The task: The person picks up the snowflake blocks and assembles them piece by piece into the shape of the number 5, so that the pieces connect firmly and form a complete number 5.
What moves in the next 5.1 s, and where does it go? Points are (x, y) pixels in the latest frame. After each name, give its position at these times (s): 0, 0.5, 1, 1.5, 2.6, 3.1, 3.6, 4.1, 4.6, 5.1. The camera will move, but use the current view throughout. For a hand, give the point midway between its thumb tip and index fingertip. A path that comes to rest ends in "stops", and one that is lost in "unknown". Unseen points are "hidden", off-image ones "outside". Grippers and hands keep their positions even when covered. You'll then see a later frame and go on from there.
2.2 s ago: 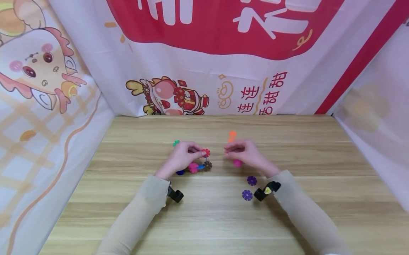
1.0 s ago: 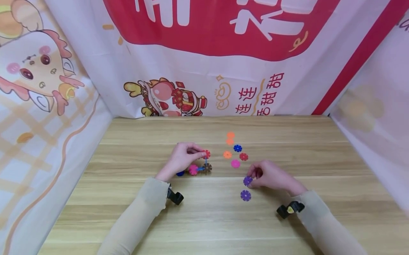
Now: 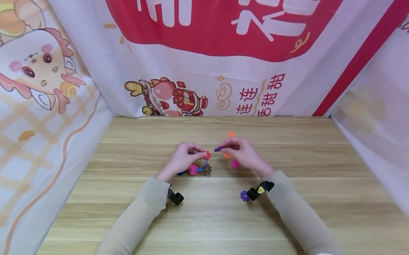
purple snowflake block: (218, 149) (213, 149) (210, 149) hidden (210, 148) stops
pink snowflake block: (235, 164) (235, 164) (235, 164) (235, 164) (235, 164) (236, 163) (235, 163) (234, 160) (226, 147) (218, 142)
right hand: (218, 149) (212, 148) (208, 147) (208, 148) (232, 152) (231, 163) (231, 163) (231, 157) (223, 146) (217, 139)

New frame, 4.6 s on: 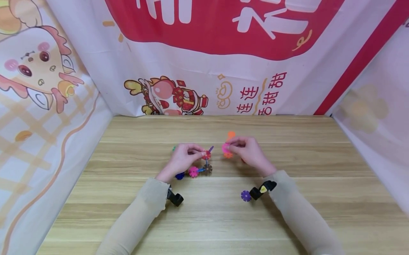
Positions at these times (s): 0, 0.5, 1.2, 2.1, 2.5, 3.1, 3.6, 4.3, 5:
multicolored snowflake block chain: (194, 171) (194, 171) (193, 172) (195, 174) (205, 179) (210, 182) stops
pink snowflake block: (226, 147) (219, 142) (215, 144) (214, 146) (212, 144) (208, 146) stops
right hand: (223, 146) (217, 139) (214, 142) (211, 143) (211, 141) (207, 142) (222, 158) (241, 192) (241, 192)

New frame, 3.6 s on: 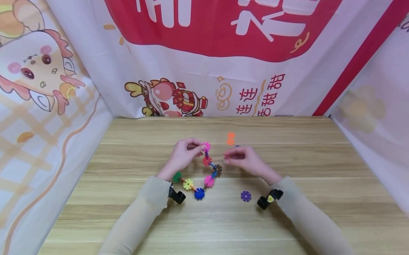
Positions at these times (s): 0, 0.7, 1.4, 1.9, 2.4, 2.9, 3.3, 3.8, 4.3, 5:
purple snowflake block: (246, 196) (246, 196) (245, 194) (234, 171) (224, 152) (216, 143) (214, 142) (211, 143) stops
right hand: (222, 158) (240, 192) (241, 193) (232, 170) (223, 152) (215, 142) (212, 141) (208, 139) stops

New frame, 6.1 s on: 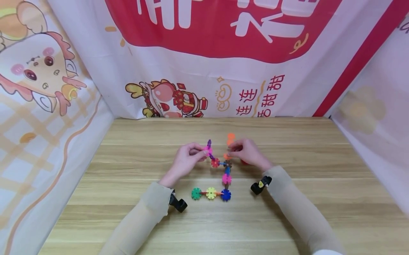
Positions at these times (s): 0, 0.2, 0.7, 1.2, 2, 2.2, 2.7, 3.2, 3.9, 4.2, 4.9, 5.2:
multicolored snowflake block chain: (227, 180) (227, 180) (228, 181) (226, 183) (225, 184) (225, 185) (225, 185) (224, 185) (223, 187) (225, 186) (233, 185) (234, 186)
purple snowflake block: (212, 157) (213, 157) (213, 158) (211, 160) (211, 161) (211, 161) (211, 161) (211, 161) (211, 162) (215, 162) (216, 166) (215, 166)
pink snowflake block: (208, 151) (209, 151) (209, 152) (208, 154) (209, 154) (209, 154) (209, 154) (209, 154) (209, 155) (212, 155) (210, 160) (211, 160)
purple snowflake block: (209, 144) (209, 144) (210, 145) (209, 147) (209, 147) (210, 147) (210, 147) (210, 147) (210, 148) (212, 148) (210, 153) (211, 153)
orange snowflake block: (227, 157) (228, 156) (223, 158) (215, 158) (214, 142) (215, 137) (212, 138) (211, 139) (210, 140) (212, 140) (211, 145) (210, 146)
right hand: (224, 151) (226, 156) (225, 158) (212, 158) (213, 139) (213, 134) (210, 134) (210, 136) (209, 137) (209, 136) (209, 142) (220, 143)

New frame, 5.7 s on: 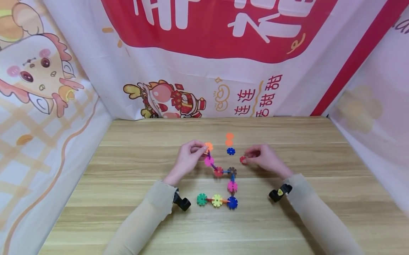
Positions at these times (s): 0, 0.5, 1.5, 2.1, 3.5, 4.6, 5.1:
red snowflake block: (243, 160) (243, 160) (216, 142) stops
right hand: (241, 157) (240, 160) (215, 139) (211, 139) (223, 138) (226, 152) (228, 152)

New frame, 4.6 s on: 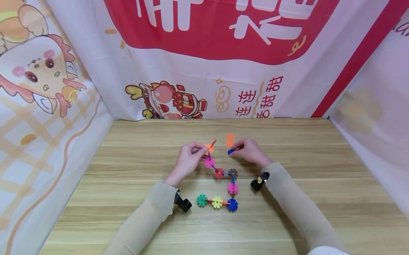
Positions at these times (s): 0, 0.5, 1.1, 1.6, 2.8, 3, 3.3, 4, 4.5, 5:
multicolored snowflake block chain: (233, 189) (233, 190) (234, 190) (234, 190) (235, 190) (236, 190) (237, 189) (240, 191) (242, 193) (243, 195)
purple snowflake block: (214, 169) (214, 168) (214, 168) (215, 169) (216, 169) (218, 169) (219, 170) (219, 174) (221, 178) (220, 179)
pink snowflake block: (210, 163) (210, 163) (210, 163) (210, 163) (212, 163) (213, 163) (214, 165) (213, 170) (214, 173) (214, 176)
purple snowflake block: (210, 156) (210, 156) (210, 157) (210, 157) (211, 156) (212, 156) (213, 158) (212, 163) (212, 167) (212, 171)
orange snowflake block: (210, 149) (210, 149) (210, 149) (210, 149) (212, 149) (212, 149) (212, 151) (209, 156) (210, 159) (209, 166)
red snowflake block: (213, 143) (214, 144) (214, 144) (214, 144) (215, 144) (215, 144) (215, 145) (212, 150) (212, 154) (212, 159)
blue snowflake block: (231, 151) (232, 151) (227, 143) (223, 136) (218, 139) (219, 138) (218, 139) (214, 143) stops
left hand: (204, 149) (204, 149) (204, 149) (205, 149) (206, 149) (206, 150) (206, 152) (207, 146) (210, 147) (208, 157)
right hand: (227, 153) (228, 152) (225, 142) (220, 133) (216, 135) (217, 134) (217, 136) (214, 140) stops

